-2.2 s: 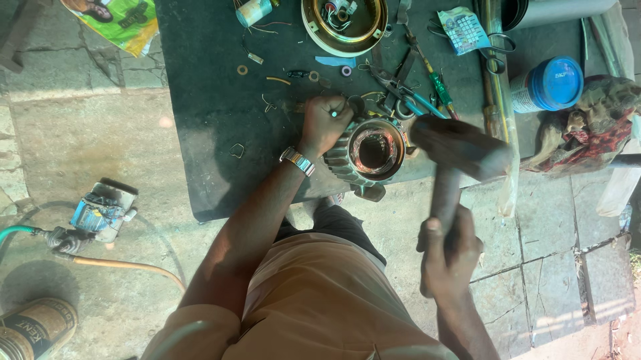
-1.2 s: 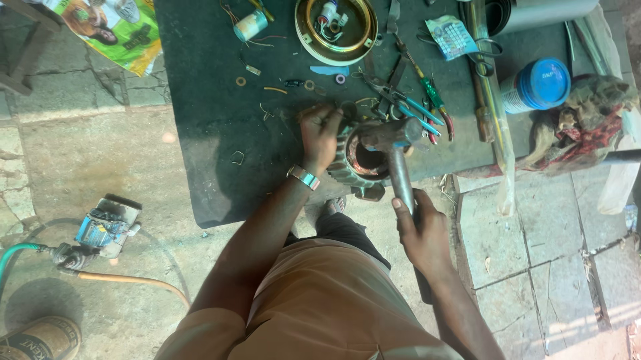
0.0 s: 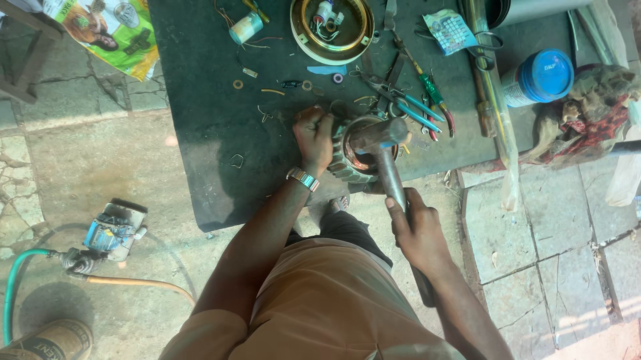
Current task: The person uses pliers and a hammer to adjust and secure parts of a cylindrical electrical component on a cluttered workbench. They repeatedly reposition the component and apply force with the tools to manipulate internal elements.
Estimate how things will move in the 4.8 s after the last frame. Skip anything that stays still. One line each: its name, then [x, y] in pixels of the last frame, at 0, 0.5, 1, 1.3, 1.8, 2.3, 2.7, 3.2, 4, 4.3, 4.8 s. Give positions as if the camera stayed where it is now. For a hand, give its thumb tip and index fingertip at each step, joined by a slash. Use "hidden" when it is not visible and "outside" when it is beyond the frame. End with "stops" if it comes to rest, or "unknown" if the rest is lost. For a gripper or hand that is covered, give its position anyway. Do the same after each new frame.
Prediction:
steel-headed hammer: [386, 157] [385, 156] [486, 178] [400, 164] [393, 165] [389, 170] [536, 197] [425, 189] [495, 211] [400, 183] [389, 186]
thin metal punch: [317, 124] [319, 125] [317, 126] [323, 128] [313, 128] [318, 128] [317, 133] [316, 137] [319, 138] [321, 136] [315, 138]
left hand: [331, 112]/[323, 125] [330, 113]/[323, 125] [330, 115]/[322, 127] [331, 116]/[326, 125] [331, 116]/[326, 122] [329, 115]/[323, 124] [329, 120]/[321, 131] [327, 123]/[320, 134] stops
right hand: [390, 200]/[399, 200] [399, 197]/[408, 195] [438, 220]/[438, 206] [405, 209]/[408, 210] [397, 209]/[400, 214] [403, 211]/[410, 207] [468, 232]/[463, 219] [426, 235]/[433, 226] [445, 241]/[451, 231] [416, 227]/[424, 222] [401, 231]/[412, 225]

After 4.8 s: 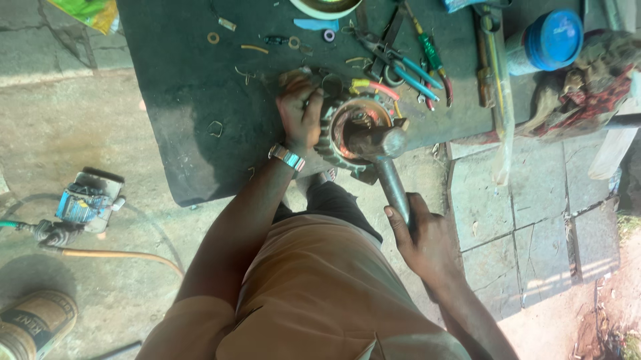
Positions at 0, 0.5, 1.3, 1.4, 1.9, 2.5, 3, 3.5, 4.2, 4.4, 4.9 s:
steel-headed hammer: [384, 163] [488, 163] [403, 149] [413, 144] [398, 144] [407, 139] [459, 142] [489, 139] [476, 138] [397, 134] [377, 141]
finned motor housing with copper windings: [356, 132] [361, 128] [361, 130] [361, 129] [361, 130] [363, 125] [363, 127] stops
thin metal punch: [306, 104] [308, 108] [307, 114] [310, 110] [311, 112] stops
right hand: [392, 213]/[404, 206] [450, 207]/[456, 202] [409, 193]/[418, 198] [417, 194]/[422, 198] [406, 189]/[417, 193] [413, 182]/[426, 185] [431, 182]/[439, 180] [443, 182]/[450, 183] [433, 182]/[435, 177] [404, 181]/[413, 178] [393, 188]/[405, 184]

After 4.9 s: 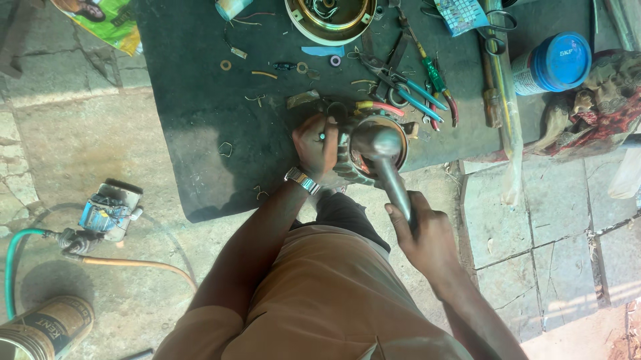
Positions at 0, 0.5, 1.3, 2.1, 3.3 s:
steel-headed hammer: [383, 162] [445, 182] [504, 190] [435, 169] [467, 58]
finned motor housing with copper windings: [373, 150] [371, 149] [367, 143] [369, 136] [476, 186]
thin metal punch: [322, 136] [324, 133] [313, 127] [305, 137] hidden
left hand: [330, 119]/[327, 130] [330, 116]/[326, 130] [321, 108]/[317, 119] [310, 116]/[311, 130] [464, 309]/[394, 262]
right hand: [398, 206]/[410, 203] [418, 222]/[430, 219] [482, 238]/[481, 234] [444, 203]/[449, 190] [469, 82]/[473, 75]

